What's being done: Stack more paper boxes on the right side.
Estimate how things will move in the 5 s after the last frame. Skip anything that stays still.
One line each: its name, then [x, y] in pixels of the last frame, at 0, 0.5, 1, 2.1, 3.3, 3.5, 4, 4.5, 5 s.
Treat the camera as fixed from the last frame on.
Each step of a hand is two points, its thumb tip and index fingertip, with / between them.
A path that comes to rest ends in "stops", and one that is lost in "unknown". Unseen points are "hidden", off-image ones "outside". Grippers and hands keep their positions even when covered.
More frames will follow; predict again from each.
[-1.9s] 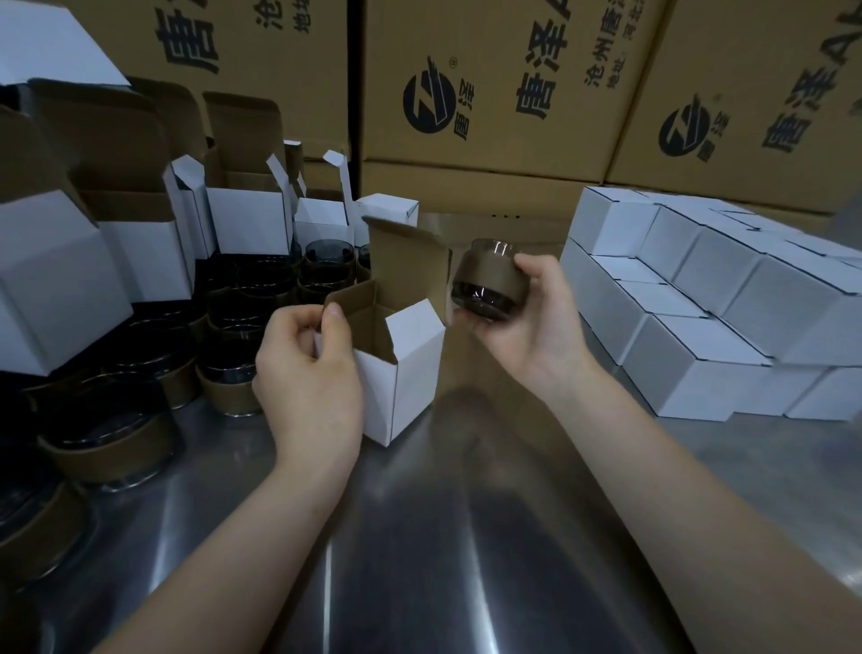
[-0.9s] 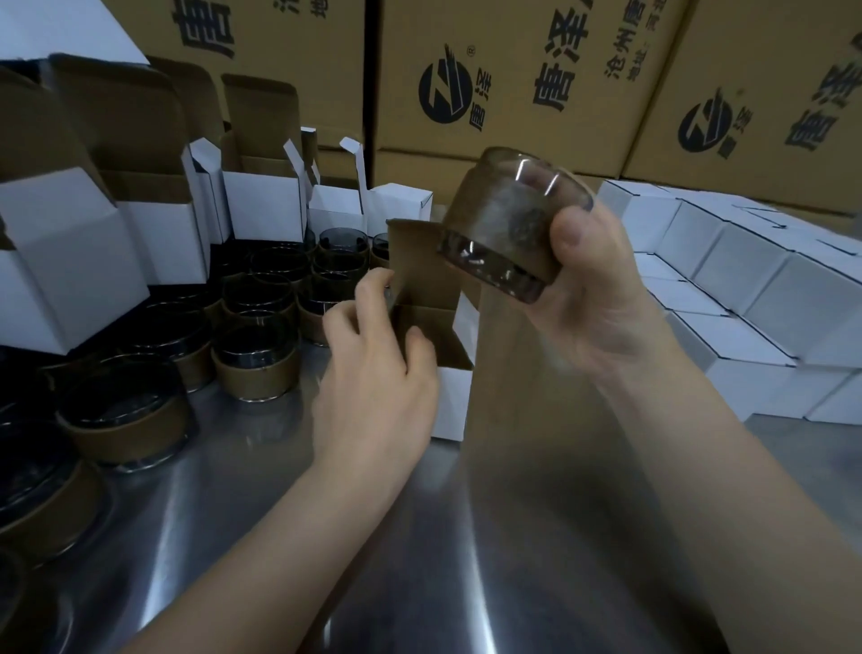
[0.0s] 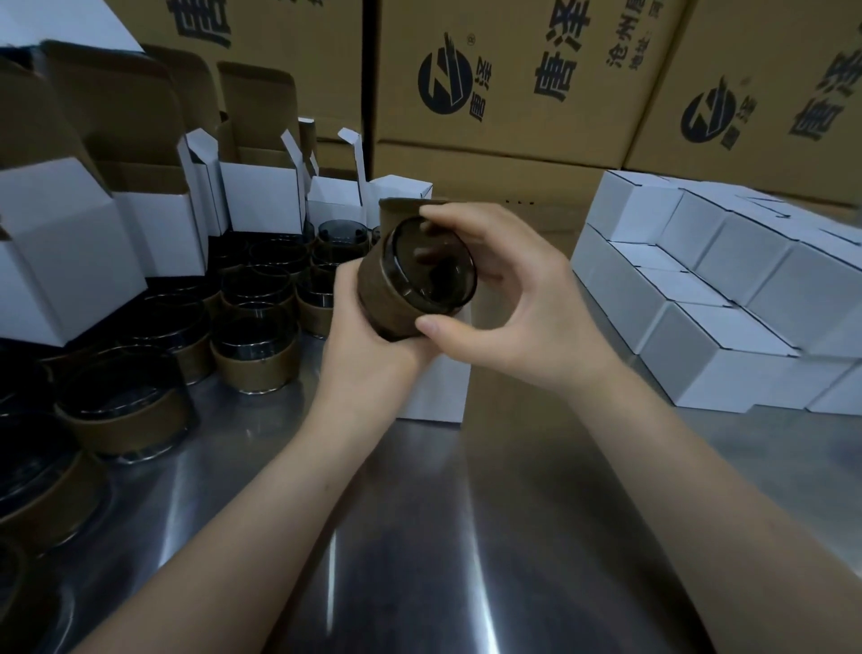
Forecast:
small white cardboard box: [439, 386] [442, 379] [443, 382] [443, 362] stops
smoked glass cup with brown sleeve: [415, 278] [441, 275] [440, 296] [422, 321] [419, 325] [420, 325] [422, 324] [441, 328] [441, 328]
left hand: [459, 331]/[406, 257] [477, 334]/[409, 268] [484, 350]/[410, 273] [475, 365]/[409, 274] [477, 360]/[416, 269] [478, 361]/[417, 269] [481, 361]/[421, 273] [476, 361]/[433, 272] [418, 320]/[451, 294]
right hand: [421, 312]/[429, 217] [454, 293]/[444, 218] [446, 332]/[418, 253] [427, 348]/[404, 281] [441, 339]/[432, 313] [434, 346]/[430, 304] [428, 340]/[420, 291] [501, 271]/[511, 251] [460, 302]/[460, 269]

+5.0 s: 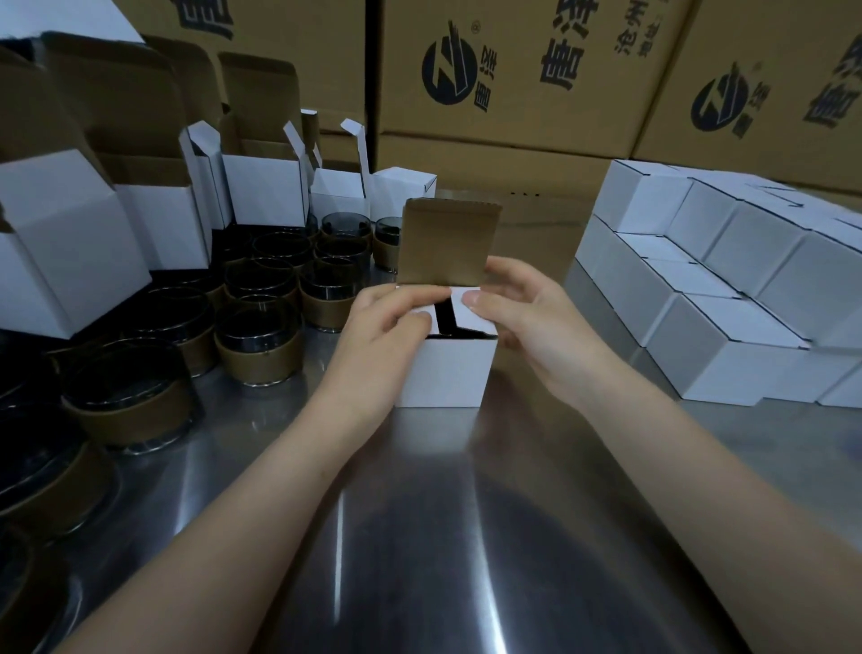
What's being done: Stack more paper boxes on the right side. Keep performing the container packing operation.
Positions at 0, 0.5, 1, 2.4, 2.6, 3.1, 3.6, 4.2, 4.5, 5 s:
left hand: [421, 312]/[454, 286] [428, 311]/[445, 276] [422, 305]/[442, 303] [449, 319]/[445, 295] [451, 322]/[444, 296] [433, 300]/[443, 309] [432, 309]/[443, 302] [436, 321]/[443, 304] [438, 326]/[455, 307] [449, 310]/[407, 269]
right hand: [463, 294]/[464, 261] [473, 297]/[453, 286] [476, 285]/[452, 290] [469, 331]/[454, 287] [468, 336]/[451, 289] [479, 303]/[457, 295] [475, 310]/[457, 292] [467, 325]/[458, 297] [464, 328]/[453, 294] [476, 307]/[466, 312]

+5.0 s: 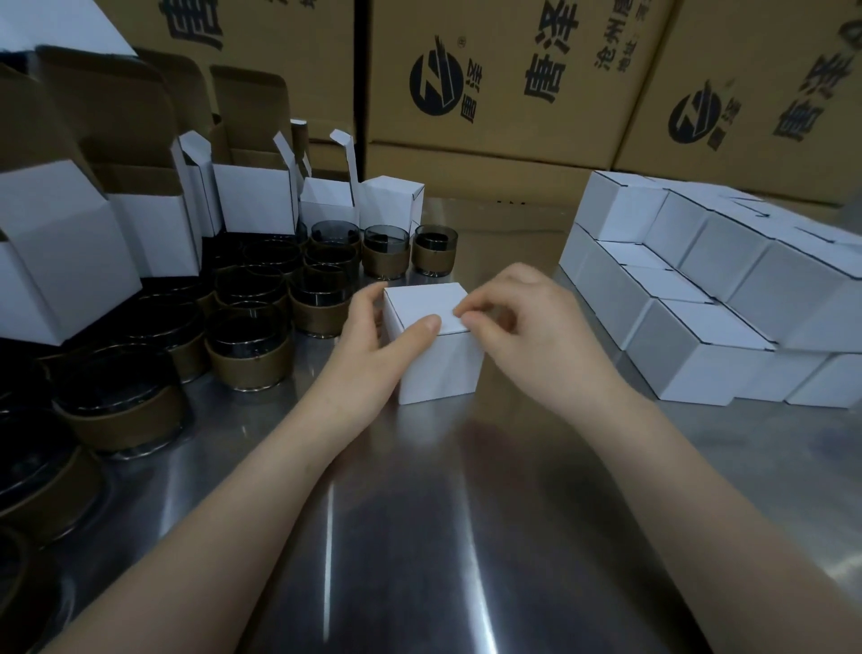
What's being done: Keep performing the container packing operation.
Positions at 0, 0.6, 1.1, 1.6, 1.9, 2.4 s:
small white cardboard box: [435, 342] [478, 325] [658, 200] [642, 226] stops
left hand: [435, 315]/[395, 275] [437, 320]/[439, 294] [523, 414]/[531, 409] [522, 420]/[529, 423] stops
right hand: [462, 312]/[452, 317] [487, 321]/[506, 271] [659, 180]/[709, 159] [633, 211]/[675, 199] [639, 211]/[679, 208] [622, 217]/[664, 198]

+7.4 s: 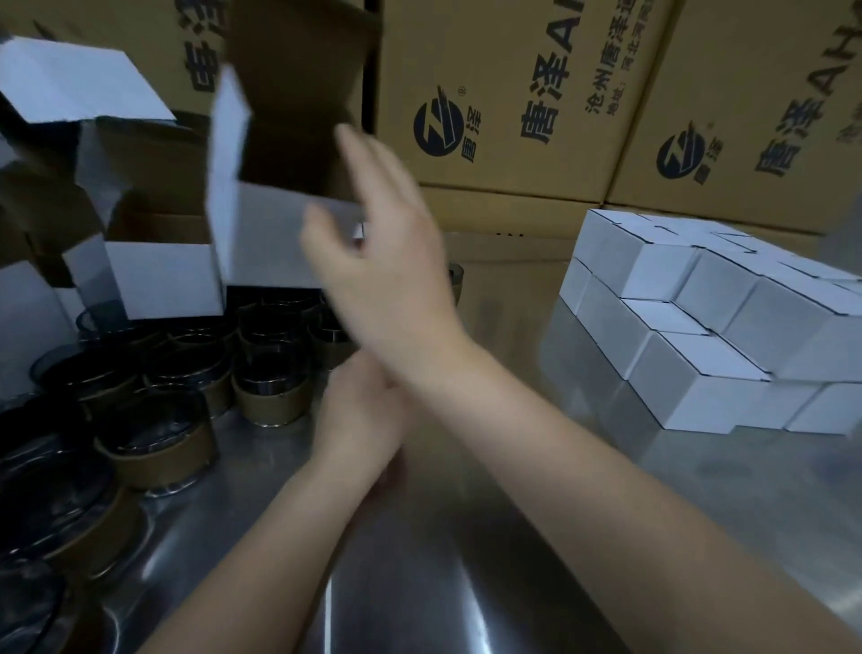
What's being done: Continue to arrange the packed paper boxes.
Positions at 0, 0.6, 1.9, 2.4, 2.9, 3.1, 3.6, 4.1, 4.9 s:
small white cardboard box: [287, 196] [460, 326] hidden hidden [449, 399] [460, 373] stops
smoked glass cup with brown sleeve: [272, 386] [272, 386] [272, 386] [259, 375] [345, 299] [417, 278] [478, 296] [475, 325] [453, 351]
left hand: [401, 373]/[409, 369] [451, 376]/[404, 274] unknown
right hand: [318, 207]/[351, 133] [485, 335]/[489, 277] [272, 388]/[260, 338] [230, 386]/[255, 324] [318, 273]/[366, 220] [423, 249]/[444, 216] [476, 286]/[507, 235] [461, 333]/[485, 274] [456, 364]/[453, 328]

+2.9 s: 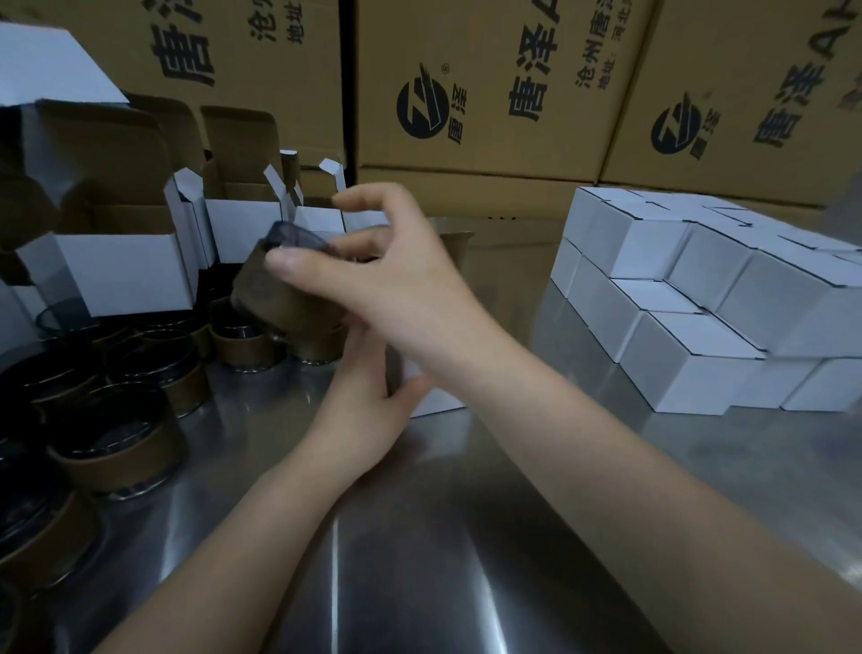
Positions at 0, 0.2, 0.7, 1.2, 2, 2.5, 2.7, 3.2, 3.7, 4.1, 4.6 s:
small white cardboard box: [428, 388] [439, 361] [437, 361] [440, 365] [442, 365] [443, 363] [444, 363] [438, 367] stops
smoked glass cup with brown sleeve: [287, 285] [372, 259] [443, 278] [442, 309] [427, 339] [441, 340] [441, 340] [441, 340] hidden hidden hidden
left hand: [433, 368]/[398, 291] [435, 372]/[408, 301] [437, 370]/[407, 285] [440, 377]/[407, 289] [441, 379]/[416, 288] [434, 377]/[429, 285] [436, 375]/[432, 293] [410, 343]/[418, 322] [403, 345]/[428, 320] [437, 377]/[428, 329] [421, 345]/[422, 317]
right hand: [268, 259]/[325, 202] [384, 229]/[410, 195] [447, 269]/[480, 213] [434, 319]/[458, 256] [435, 352]/[431, 315] [516, 275]/[484, 265] [471, 299]/[485, 263] [453, 323]/[450, 295] [486, 323]/[444, 318] [463, 379]/[442, 318] [462, 354]/[450, 312]

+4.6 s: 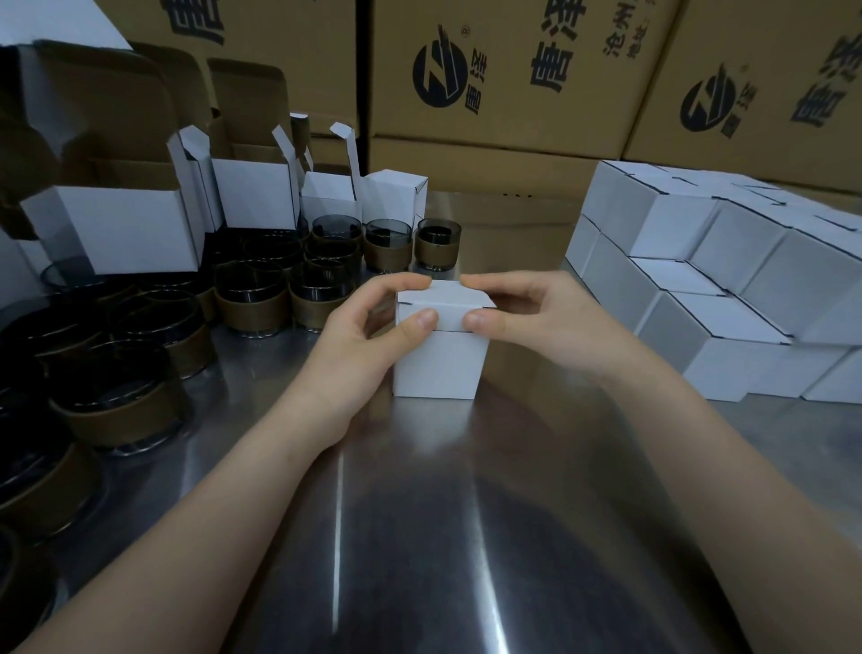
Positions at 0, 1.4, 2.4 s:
small white cardboard box: [442, 341] [440, 334] [685, 226]
left hand: [429, 315]/[432, 286] [429, 309]/[408, 280] [552, 368]/[536, 393]
right hand: [471, 324]/[460, 282] [444, 340]/[455, 306] [677, 213]/[730, 185]

